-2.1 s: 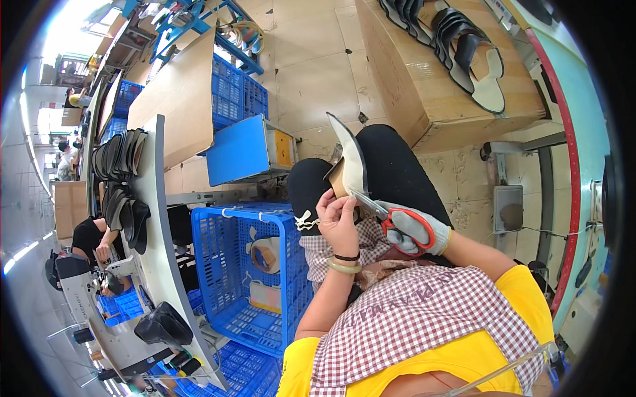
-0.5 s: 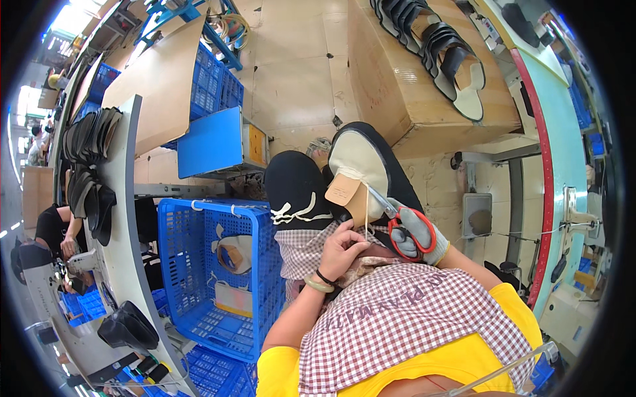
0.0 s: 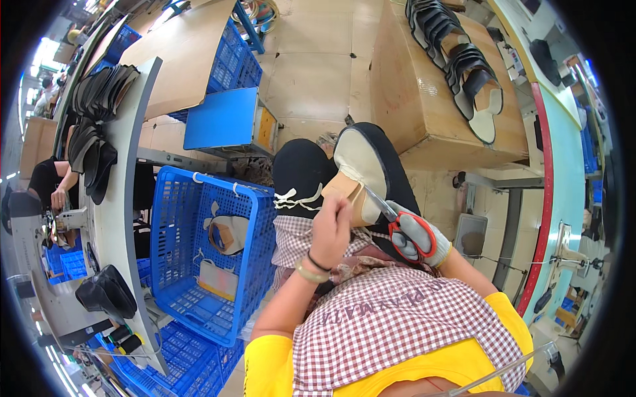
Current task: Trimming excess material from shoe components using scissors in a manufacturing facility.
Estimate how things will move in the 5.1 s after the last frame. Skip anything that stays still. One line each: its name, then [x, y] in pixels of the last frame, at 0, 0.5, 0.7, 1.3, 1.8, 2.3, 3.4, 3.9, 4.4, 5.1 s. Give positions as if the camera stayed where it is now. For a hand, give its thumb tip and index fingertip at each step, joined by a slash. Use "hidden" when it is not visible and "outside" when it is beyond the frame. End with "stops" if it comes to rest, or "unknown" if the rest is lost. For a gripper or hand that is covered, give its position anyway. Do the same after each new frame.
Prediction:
red-handled scissors: [394, 217] [395, 208] [403, 204] [404, 203] [396, 197] [391, 200] [386, 189] [385, 189] [407, 200] [399, 174]
black shoe upper with cream lining: [358, 177] [361, 171] [361, 173] [361, 173] [361, 174] [360, 179] [367, 176] [369, 173] [385, 163] [377, 159]
left hand: [348, 211]/[347, 211] [367, 198]/[364, 199] [371, 200]/[366, 202] [376, 206]/[372, 205] [379, 209]/[376, 207] [363, 181]/[361, 189] [379, 190]/[380, 198] [367, 187]/[367, 190] [379, 171]/[371, 155] [358, 157]/[356, 157]
right hand: [404, 217]/[389, 206] [405, 209]/[392, 201] [416, 198]/[393, 200] [410, 201]/[397, 199] [402, 195]/[394, 197] [390, 210]/[385, 201] [387, 190]/[389, 200] [385, 190]/[383, 191] [429, 202]/[401, 208] [405, 172]/[392, 172]

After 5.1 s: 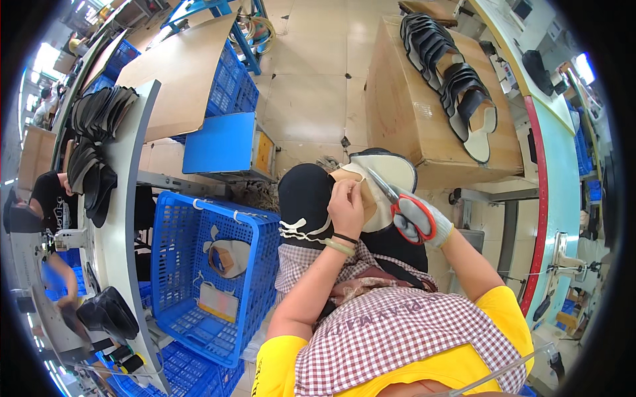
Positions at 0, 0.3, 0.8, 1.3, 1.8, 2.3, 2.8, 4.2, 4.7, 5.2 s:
red-handled scissors: [397, 201] [399, 207] [395, 224] [395, 216] [385, 214] [382, 206] [369, 199] [353, 205] [349, 202] [381, 199]
black shoe upper with cream lining: [376, 187] [379, 187] [384, 189] [375, 195] [365, 197] [366, 198] [368, 193] [357, 190] [340, 187] [353, 202]
left hand: [357, 185]/[355, 184] [362, 182]/[362, 184] [368, 199]/[366, 199] [363, 205]/[360, 204] [355, 213]/[352, 214] [356, 218]/[352, 217] [357, 227]/[353, 226] [317, 185]/[316, 190] [340, 224]/[339, 227] [239, 184]/[209, 168]
right hand: [403, 200]/[391, 199] [406, 206]/[391, 205] [403, 227]/[390, 222] [404, 218]/[389, 212] [388, 220]/[377, 218] [383, 210]/[376, 211] [367, 195]/[362, 206] [358, 205]/[345, 204] [357, 192]/[347, 205] [389, 196]/[373, 199]

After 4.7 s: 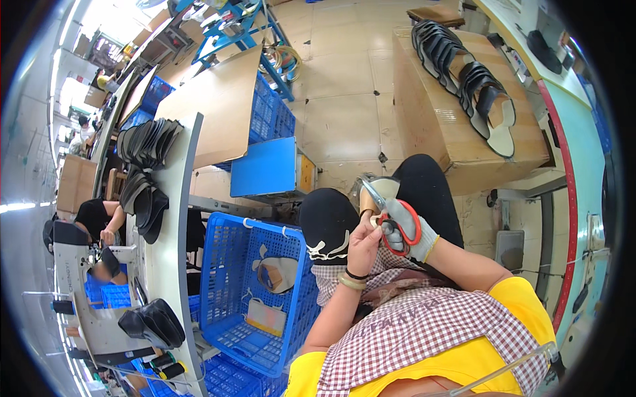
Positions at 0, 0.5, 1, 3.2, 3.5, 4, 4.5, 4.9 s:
red-handled scissors: [385, 209] [413, 204] [424, 206] hidden hidden [425, 149] [338, 181] [393, 157]
black shoe upper with cream lining: [376, 197] [388, 209] [397, 210] [495, 117] stops
black shoe upper with cream lining: [277, 275] [277, 275] [277, 275] [277, 275] [277, 275] [278, 268] [263, 246] [352, 208]
left hand: [378, 230]/[377, 233] [285, 200]/[256, 187] [396, 240]/[404, 229] [288, 303]/[283, 306] [278, 274]/[262, 271] [279, 280]/[277, 283] [251, 250]/[250, 251] [322, 196]/[339, 188]
right hand: [391, 199]/[383, 213] [420, 200]/[406, 205] [429, 216]/[415, 209] [519, 135]/[521, 128] [434, 144]/[444, 112] [409, 141]/[406, 121] [328, 195]/[322, 163] [382, 160]/[385, 139]

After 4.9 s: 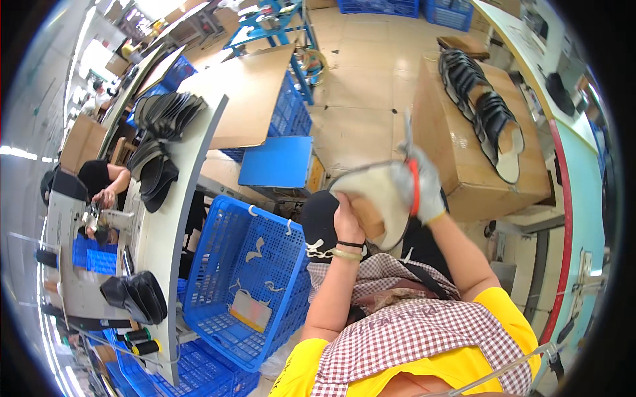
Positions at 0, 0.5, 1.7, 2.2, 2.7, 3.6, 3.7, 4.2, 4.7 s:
red-handled scissors: [412, 169] [427, 156] [433, 262] [424, 253] [417, 255] [419, 250] [419, 251] [425, 257] [426, 261]
black shoe upper with cream lining: [370, 205] [418, 207] [422, 191] [423, 185] [418, 187] [424, 193] [423, 194] [420, 210] [421, 206]
left hand: [338, 193]/[356, 189] [390, 237]/[390, 229] [390, 239]/[395, 234] [389, 239]/[393, 234] [385, 234]/[386, 233] [401, 248]/[402, 249] [401, 251]/[402, 252] [396, 277]/[395, 276] [389, 255]/[390, 252]
right hand: [402, 169]/[408, 150] [427, 156]/[428, 155] [440, 267]/[422, 253] [432, 251]/[412, 246] [427, 252]/[407, 249] [433, 245]/[414, 243] [432, 244]/[415, 241] [437, 253]/[423, 249] [431, 261]/[424, 252]

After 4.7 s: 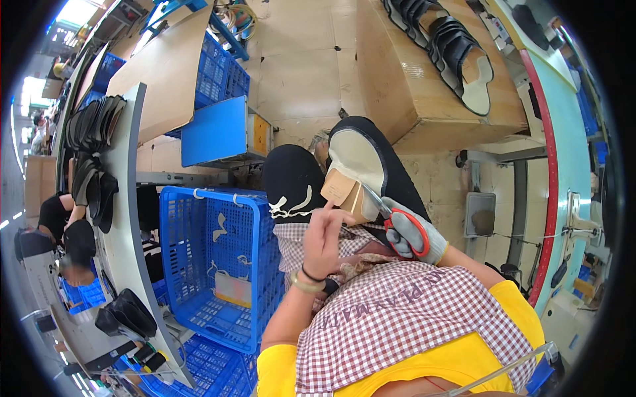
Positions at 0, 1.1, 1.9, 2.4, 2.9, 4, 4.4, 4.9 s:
red-handled scissors: [390, 214] [398, 199] [391, 192] [384, 193] [386, 192] [373, 179] [380, 193] [390, 180]
black shoe upper with cream lining: [354, 177] [355, 174] [353, 173] [352, 175] [360, 177] [358, 171] [364, 164] [370, 149]
left hand: [343, 219]/[343, 215] [366, 196]/[364, 195] [373, 205]/[370, 204] [350, 179]/[357, 190] [360, 176]/[366, 188] [364, 186]/[367, 196] [367, 189]/[364, 192] [359, 185]/[357, 186]
right hand: [395, 216]/[387, 203] [408, 191]/[388, 192] [392, 191]/[385, 188] [378, 205]/[377, 192] [383, 194]/[380, 191] [375, 172]/[379, 185] [391, 186]/[382, 208] [397, 180]/[390, 190]

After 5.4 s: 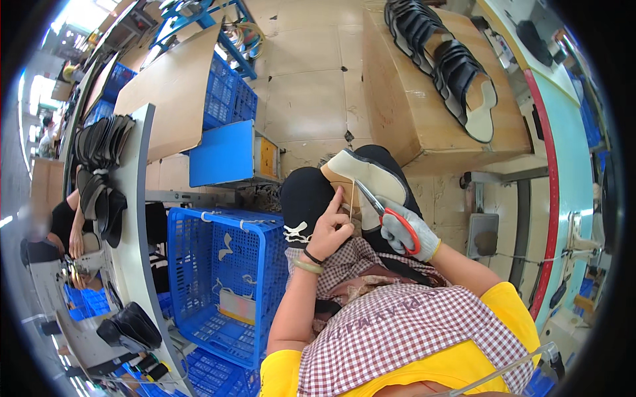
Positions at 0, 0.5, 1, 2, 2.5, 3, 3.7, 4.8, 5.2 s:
red-handled scissors: [384, 212] [385, 200] [378, 189] [369, 187] [347, 205] [354, 225] [395, 241] [413, 224] [437, 180]
black shoe upper with cream lining: [364, 184] [359, 181] [359, 179] [361, 178] [340, 174] [335, 189] [374, 220] [376, 215] [379, 231]
left hand: [350, 227]/[349, 231] [369, 234]/[361, 237] [374, 244]/[368, 246] [333, 169]/[332, 175] [312, 193]/[312, 199] [337, 228]/[335, 234] [377, 273]/[372, 275] [341, 196]/[338, 191] [354, 259]/[377, 248]
right hand: [386, 216]/[377, 203] [386, 207]/[377, 192] [376, 189]/[373, 183] [368, 195]/[365, 179] [352, 206]/[339, 195] [365, 226]/[347, 216] [411, 234]/[393, 250] [421, 232]/[408, 218] [421, 196]/[413, 172]

